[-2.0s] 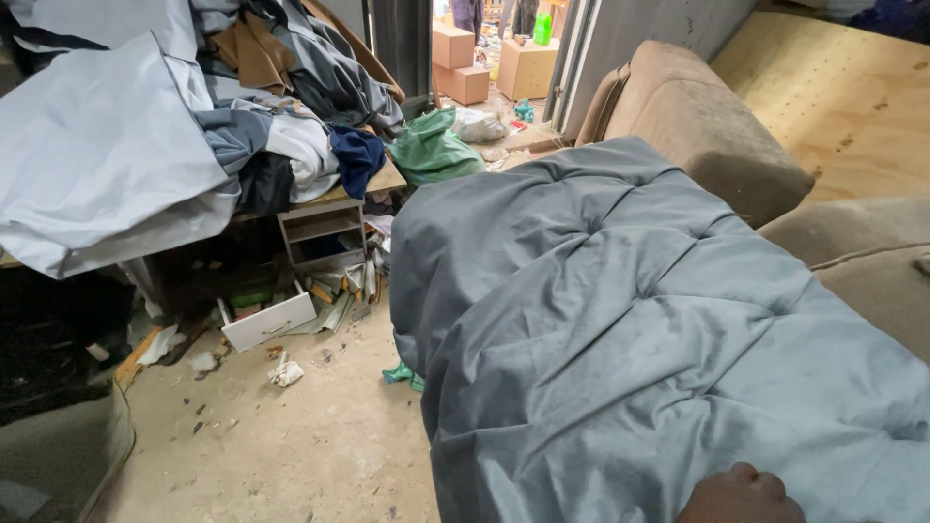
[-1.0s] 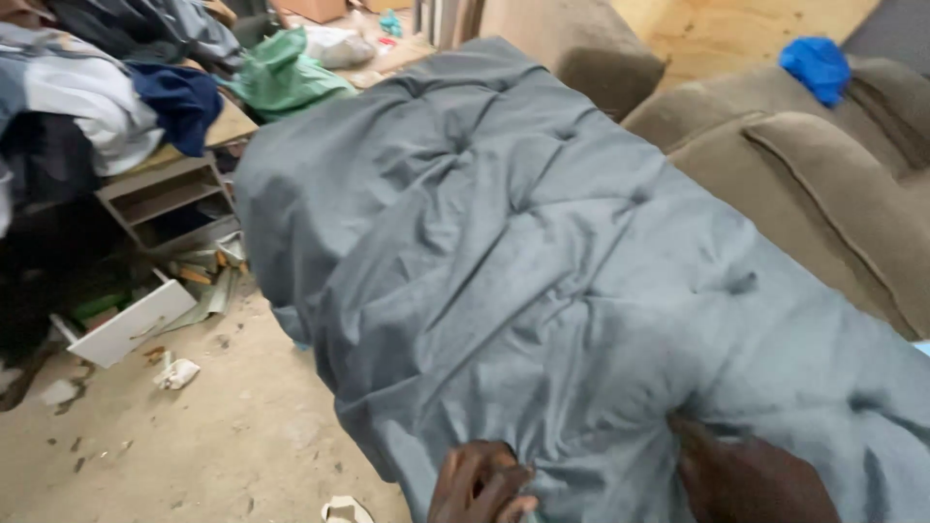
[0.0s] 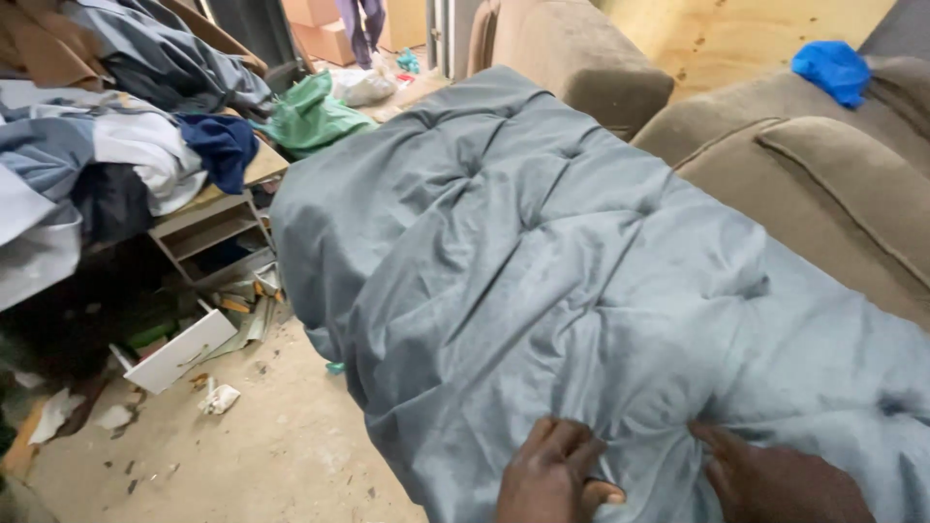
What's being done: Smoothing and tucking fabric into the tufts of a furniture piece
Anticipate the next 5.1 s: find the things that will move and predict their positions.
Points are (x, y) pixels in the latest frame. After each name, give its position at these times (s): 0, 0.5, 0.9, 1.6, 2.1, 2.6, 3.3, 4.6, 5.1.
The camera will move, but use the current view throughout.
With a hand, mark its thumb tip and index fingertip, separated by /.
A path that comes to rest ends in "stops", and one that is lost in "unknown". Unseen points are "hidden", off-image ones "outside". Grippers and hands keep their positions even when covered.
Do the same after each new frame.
grey velvet upholstery fabric: (581, 312) (559, 287) (572, 306) (567, 309) (573, 311) (563, 304) (555, 287) (523, 296) (524, 302)
left hand: (627, 487)/(603, 442) (597, 425)/(591, 444) (586, 478)/(580, 458) (635, 466)/(622, 447) (592, 469)/(585, 464) (565, 476)/(566, 464) (463, 454)/(427, 475) unknown
right hand: (712, 460)/(696, 425) (681, 400)/(666, 369) (709, 470)/(694, 427) (667, 453)/(652, 440) (667, 449)/(671, 446) (697, 454)/(698, 410) unknown

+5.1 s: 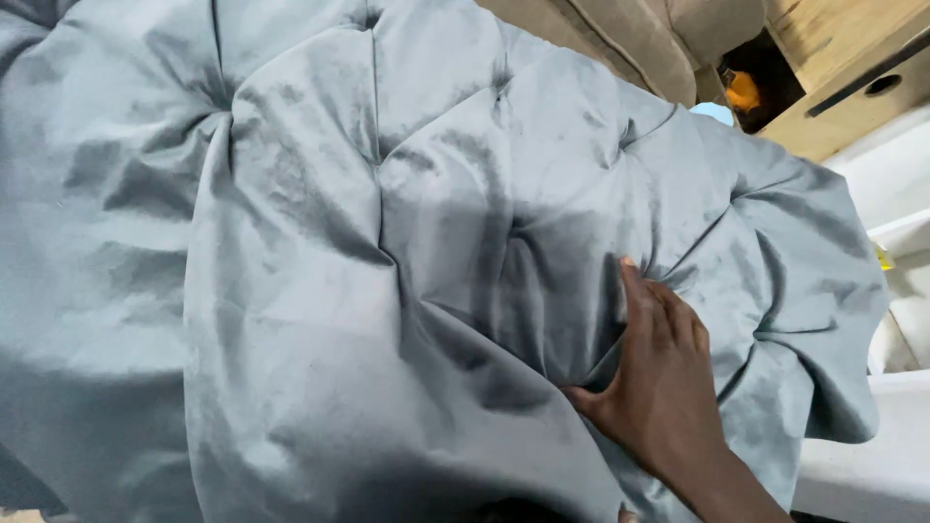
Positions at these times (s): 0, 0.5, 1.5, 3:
grey velvet upholstery fabric: (421, 254) (450, 240) (530, 255) (543, 200)
right hand: (557, 392)/(629, 259) (549, 379)/(620, 256) (672, 288)/(656, 292) (624, 436)/(638, 417)

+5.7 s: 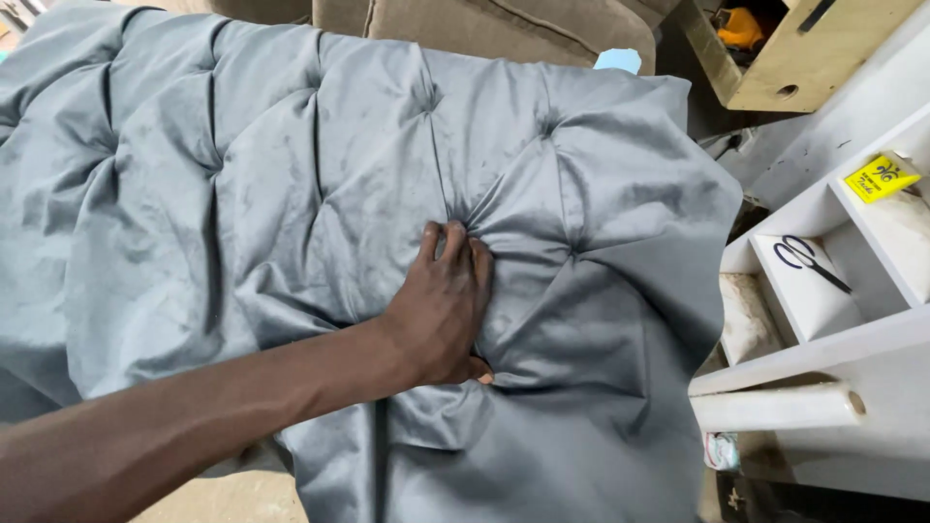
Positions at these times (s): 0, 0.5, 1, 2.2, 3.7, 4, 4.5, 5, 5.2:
grey velvet upholstery fabric: (363, 232) (360, 233) (354, 239) (355, 225) (369, 225) (371, 232) (373, 226) (403, 208) (399, 188)
left hand: (488, 380)/(472, 249) (485, 370)/(480, 246) (507, 363)/(492, 235) (520, 333)/(511, 236) (485, 216)/(478, 227) (482, 213)/(469, 231) (486, 235)/(469, 217) (563, 189)/(550, 188) (601, 149)/(589, 148)

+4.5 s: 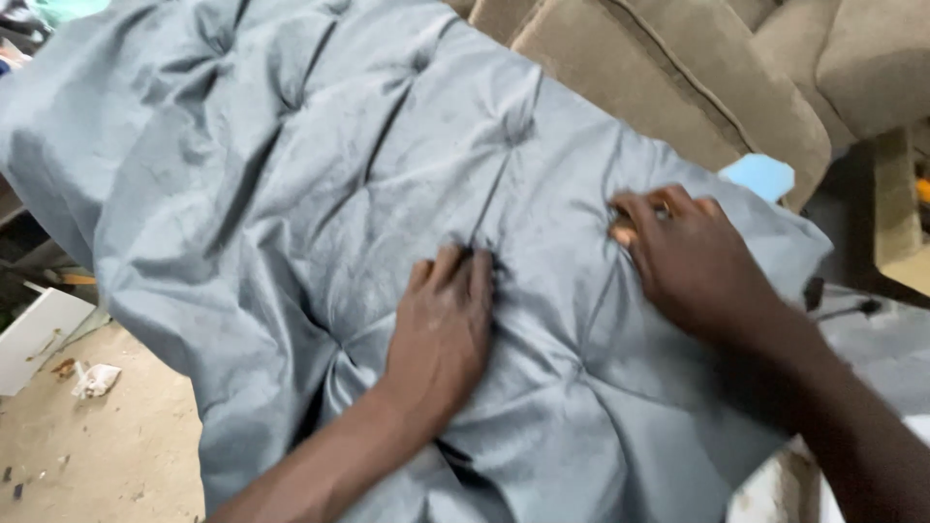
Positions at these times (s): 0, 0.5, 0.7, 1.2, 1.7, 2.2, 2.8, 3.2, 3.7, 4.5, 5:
grey velvet upholstery fabric: (385, 232) (404, 236) (417, 211) (415, 225) (445, 235) (470, 228) (459, 231) (536, 179) (532, 180) (484, 219) (487, 189)
left hand: (489, 298)/(484, 269) (583, 298)/(573, 288) (651, 275)/(638, 267) (592, 318)/(595, 316) (603, 332)/(600, 321) (614, 328)/(601, 322) (609, 327)/(594, 325) (597, 349)/(604, 339) (578, 367)/(566, 347) (625, 261)/(614, 265) (584, 311)/(612, 266)
right hand: (618, 243)/(613, 212) (684, 409)/(678, 385) (642, 457)/(630, 433) (582, 390)/(581, 380) (583, 380)/(578, 372) (579, 365)/(602, 365) (601, 378)/(589, 379) (543, 391)/(582, 390) (542, 414)/(575, 386) (530, 398)/(580, 397) (537, 393)/(570, 402)

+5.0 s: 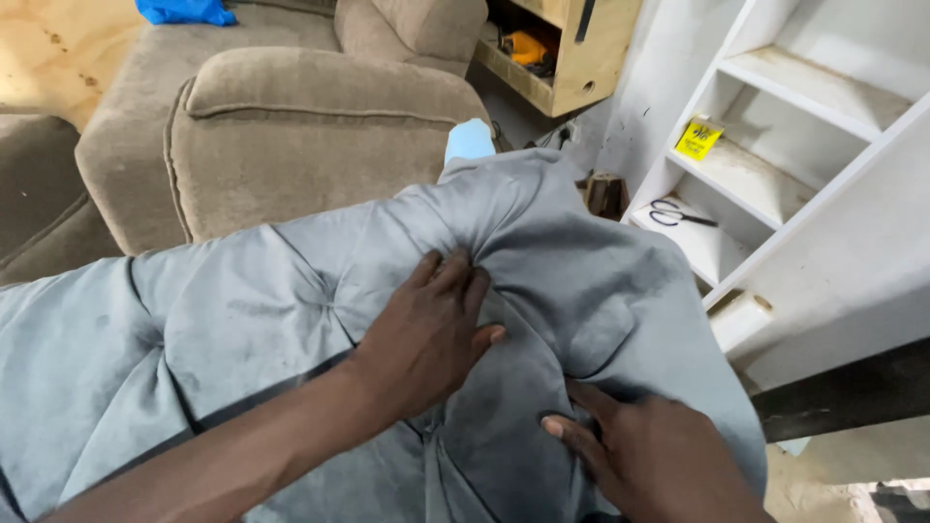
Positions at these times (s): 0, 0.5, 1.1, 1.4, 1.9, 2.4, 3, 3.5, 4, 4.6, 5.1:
grey velvet upholstery fabric: (334, 349) (357, 327) (298, 384) (287, 445) (328, 417) (301, 447) (343, 461) (338, 469) stops
left hand: (506, 340)/(482, 292) (559, 375)/(494, 286) (570, 391)/(495, 258) (561, 389)/(494, 260) (556, 385)/(487, 258) (542, 373)/(483, 248) (552, 319)/(494, 243) outside (556, 519)/(558, 520) outside outside
right hand: (552, 427)/(565, 397) (591, 442)/(562, 404) (671, 357)/(655, 341) (671, 353)/(650, 344) unknown

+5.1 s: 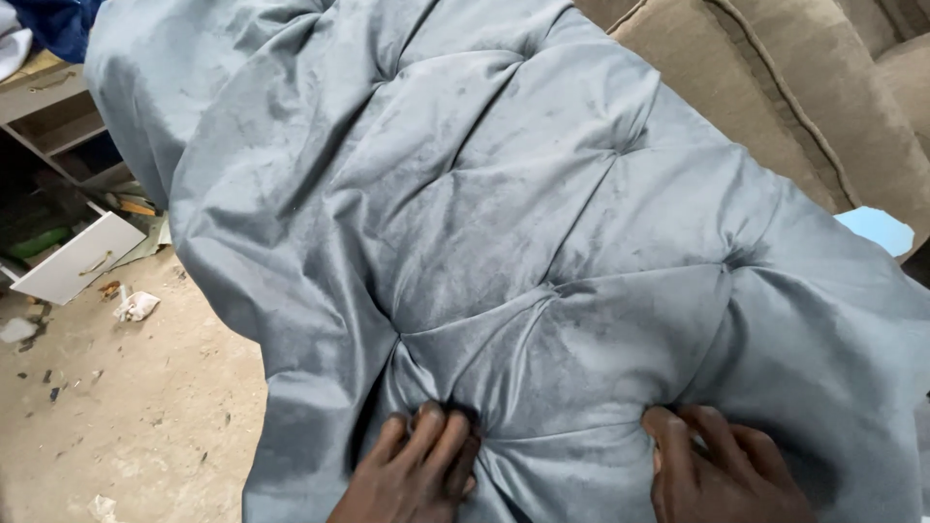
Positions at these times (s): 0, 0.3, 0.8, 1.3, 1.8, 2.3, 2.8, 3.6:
grey velvet upholstery fabric: (487, 240) (486, 245) (459, 229) (449, 186) (480, 200) (506, 210) (516, 194) (506, 172)
left hand: (472, 460)/(464, 433) (489, 471)/(465, 439) (497, 484)/(481, 430) (437, 402)/(449, 387) (458, 424)/(460, 409) (462, 426)/(468, 410) (480, 376)/(492, 361) (525, 306)/(521, 300)
right hand: (672, 445)/(652, 419) (652, 444)/(644, 418) (515, 458)/(645, 383) (486, 444)/(625, 383) (466, 428)/(609, 379) (467, 436)/(610, 385) (459, 439)/(596, 368) (460, 448)/(603, 372)

